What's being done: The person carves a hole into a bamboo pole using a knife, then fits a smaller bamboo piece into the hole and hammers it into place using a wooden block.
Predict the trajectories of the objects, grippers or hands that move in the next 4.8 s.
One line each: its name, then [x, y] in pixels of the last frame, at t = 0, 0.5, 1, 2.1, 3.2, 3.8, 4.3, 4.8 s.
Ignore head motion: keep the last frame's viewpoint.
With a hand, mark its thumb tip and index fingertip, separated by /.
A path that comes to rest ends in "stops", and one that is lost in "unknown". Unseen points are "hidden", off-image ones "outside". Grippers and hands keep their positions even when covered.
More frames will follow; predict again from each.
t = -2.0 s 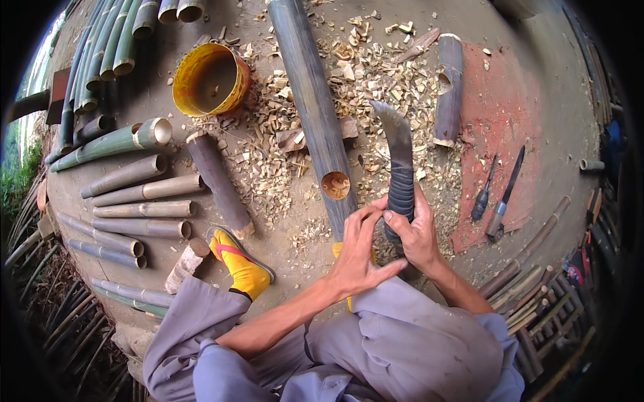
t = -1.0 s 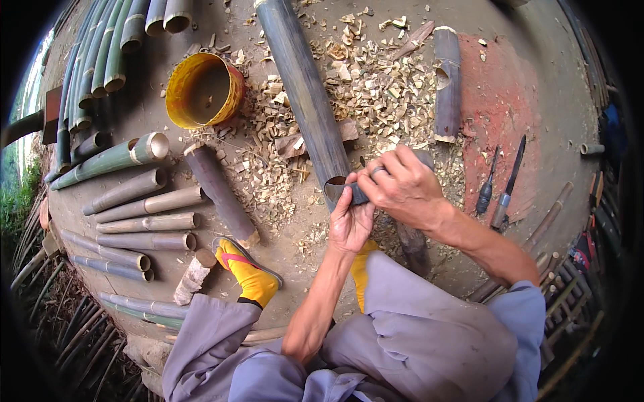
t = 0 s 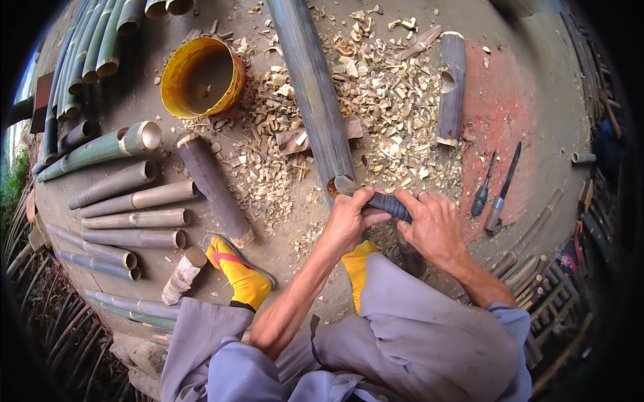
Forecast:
curved knife with black wrapped handle: [380, 201] [375, 195] [365, 195] [278, 201] [445, 171] [486, 160] stops
short dark bamboo piece with whittled end: [215, 190] [215, 190] [215, 190] [215, 190] [215, 190] [228, 186] [313, 192] [376, 235]
left hand: [369, 187]/[382, 192] [366, 184]/[382, 181] [359, 201]/[380, 180] [263, 222]/[258, 207] [367, 243]/[345, 200] [259, 208]/[250, 192] [316, 164]/[299, 130] [427, 267]/[411, 248]
right hand: [404, 217]/[400, 193] [407, 198]/[395, 180] [395, 198]/[391, 182] [299, 207]/[279, 192] [419, 184]/[419, 159] [397, 192]/[401, 160] [342, 251]/[358, 207] [375, 216]/[380, 183]

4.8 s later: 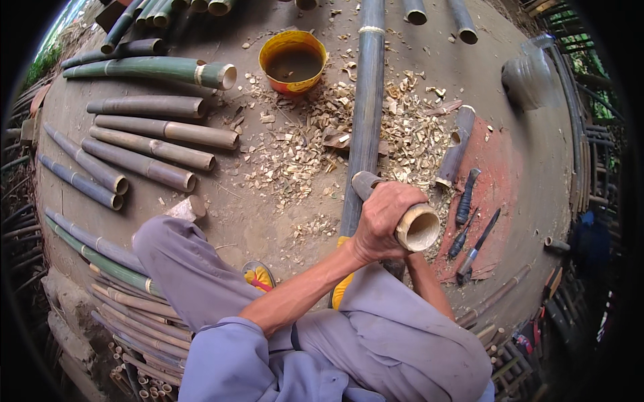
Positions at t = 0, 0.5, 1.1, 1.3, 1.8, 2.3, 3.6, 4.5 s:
short dark bamboo piece with whittled end: [390, 204] [367, 193] [404, 195] [405, 195] [407, 194] [397, 196] [394, 197] [380, 208]
wooden log mallet: [393, 267] [395, 257] [396, 246] [396, 242] [478, 235] [467, 240] [453, 253] [417, 250]
left hand: [428, 229]/[425, 194] [419, 208]/[409, 176] [447, 211]/[452, 190] [446, 209]/[455, 187] [448, 211]/[456, 189] [439, 215]/[447, 188] [426, 223]/[434, 193] [395, 215]/[395, 189]
right hand: [380, 209]/[390, 184] [391, 189]/[381, 154] [422, 219]/[442, 204] [385, 260]/[410, 243] [452, 274]/[499, 241] [445, 280]/[496, 237] [415, 286]/[463, 255] [392, 195]/[388, 202]

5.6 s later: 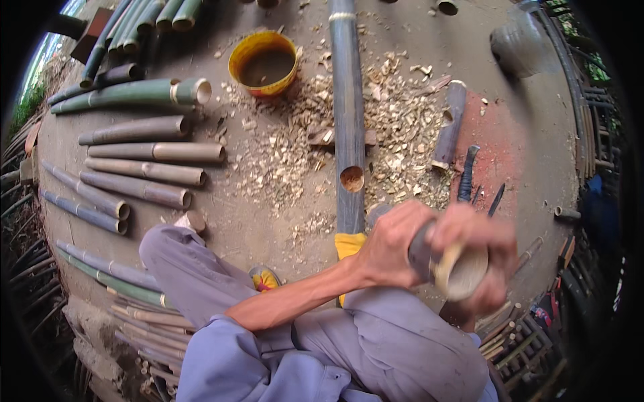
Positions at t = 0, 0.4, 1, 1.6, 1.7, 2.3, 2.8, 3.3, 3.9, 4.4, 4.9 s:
short dark bamboo piece with whittled end: [425, 249] [323, 175] [336, 187] [333, 193] [331, 194] [420, 158] [444, 135] stops
black-handled chisel: [476, 196] [476, 196] [476, 196] [476, 196] [476, 196] [476, 196] [476, 196] [476, 196] [489, 221] [450, 176] [404, 156]
left hand: [433, 251]/[433, 213] [283, 138]/[299, 138] [282, 154]/[305, 155] [284, 161]/[307, 163] [284, 161]/[307, 164] [327, 188]/[318, 170] [349, 203]/[343, 191] [330, 202]/[326, 195] [382, 223]/[391, 214] [422, 182]/[422, 163] [389, 166]/[389, 151]
right hand: [486, 258]/[462, 206] [374, 223]/[389, 186] [358, 218]/[382, 184] [355, 221]/[373, 186] [355, 222]/[373, 186] [402, 208]/[409, 196] [441, 204]/[451, 193] [459, 192]/[471, 187] [469, 229]/[477, 226] [414, 252]/[436, 228] [395, 257]/[411, 232]

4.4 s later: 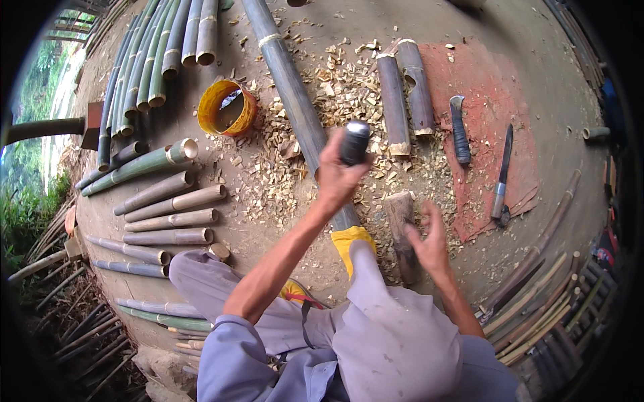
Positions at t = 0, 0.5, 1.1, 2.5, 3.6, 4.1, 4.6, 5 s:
wooden log mallet: [404, 236] [406, 243] [385, 154] [389, 193] [421, 230] stops
black-handled chisel: [352, 146] [333, 143] [342, 151] [337, 182] [460, 205] [467, 190] [464, 200] [464, 200]
long thin brown bamboo pole: [548, 229] [548, 229] [548, 229] [548, 229] [548, 229] [548, 229] [537, 247] [539, 240]
left hand: [376, 159]/[368, 141] [346, 156]/[341, 142] [351, 161]/[346, 148] [362, 187]/[358, 172] [346, 211]/[348, 188] [325, 210]/[326, 191] [309, 204]/[313, 186] [296, 203]/[298, 186]
right hand: [408, 231]/[428, 199] [402, 241]/[417, 210] [390, 185]/[401, 116] [388, 224]/[414, 163] [458, 198]/[460, 196] [444, 209]/[459, 198] [477, 286]/[489, 288] [481, 289]/[494, 293]

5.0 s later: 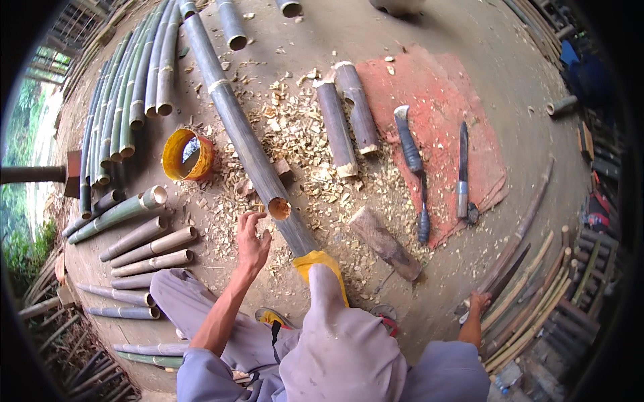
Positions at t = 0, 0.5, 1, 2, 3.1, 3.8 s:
short dark bamboo piece with side hole: [357, 108] [357, 108] [357, 108] [357, 108] [357, 108] [325, 166]
long thin brown bamboo pole: [523, 231] [515, 169] [153, 171] [181, 151] [456, 141] [505, 141]
left hand: [263, 233]/[263, 217] [309, 217]/[304, 201] [185, 172]/[172, 151] [235, 142]/[204, 117] [365, 197]/[351, 187] [350, 208]/[322, 203]
right hand: [471, 292]/[486, 293] [440, 263]/[451, 255] [373, 149]/[382, 141] [312, 128]/[321, 91] [575, 219]/[568, 164] [608, 145]/[580, 71]

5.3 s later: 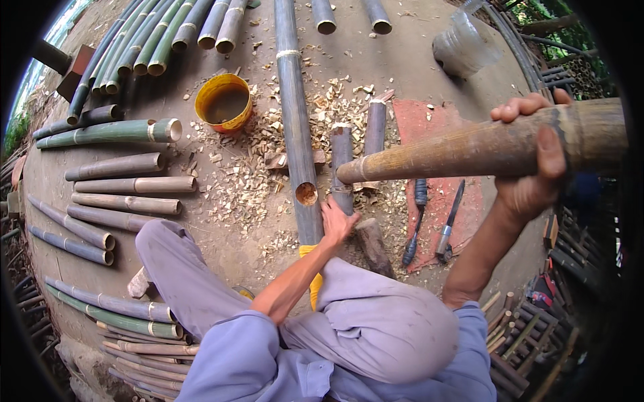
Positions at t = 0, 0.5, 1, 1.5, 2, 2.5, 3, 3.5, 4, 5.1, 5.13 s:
short dark bamboo piece with whittled end: [374, 136] [374, 136] [374, 136] [374, 136] [374, 136] [374, 136] [374, 136] [374, 136] [374, 136] [352, 169] [353, 170]
short dark bamboo piece with side hole: [342, 169] [338, 167] [335, 165] [382, 184] [357, 181] [349, 190] [354, 166] [103, 1] hidden hidden hidden
long thin brown bamboo pole: [508, 146] [507, 151] [485, 150] [503, 129] [496, 157] [486, 141] [508, 203] [366, 86] [490, 144] [508, 192] [511, 198]
left hand: [355, 214]/[331, 197] [337, 230]/[329, 214] [332, 230]/[326, 216] [323, 228]/[320, 217] [327, 233]/[325, 223] [327, 236]/[326, 226] [376, 239]/[383, 220] [299, 12]/[318, 13] [384, 166]/[368, 156] [350, 215]/[329, 193] [350, 216]/[329, 194]
right hand: [552, 133]/[551, 87] [545, 110]/[551, 83] [509, 125]/[512, 108] [480, 116]/[488, 90] [507, 134]/[523, 101] [472, 135]/[497, 98] [597, 237]/[599, 193] [444, 178]/[462, 163] [474, 136]/[490, 132] [512, 180]/[519, 175] [515, 184]/[524, 178]

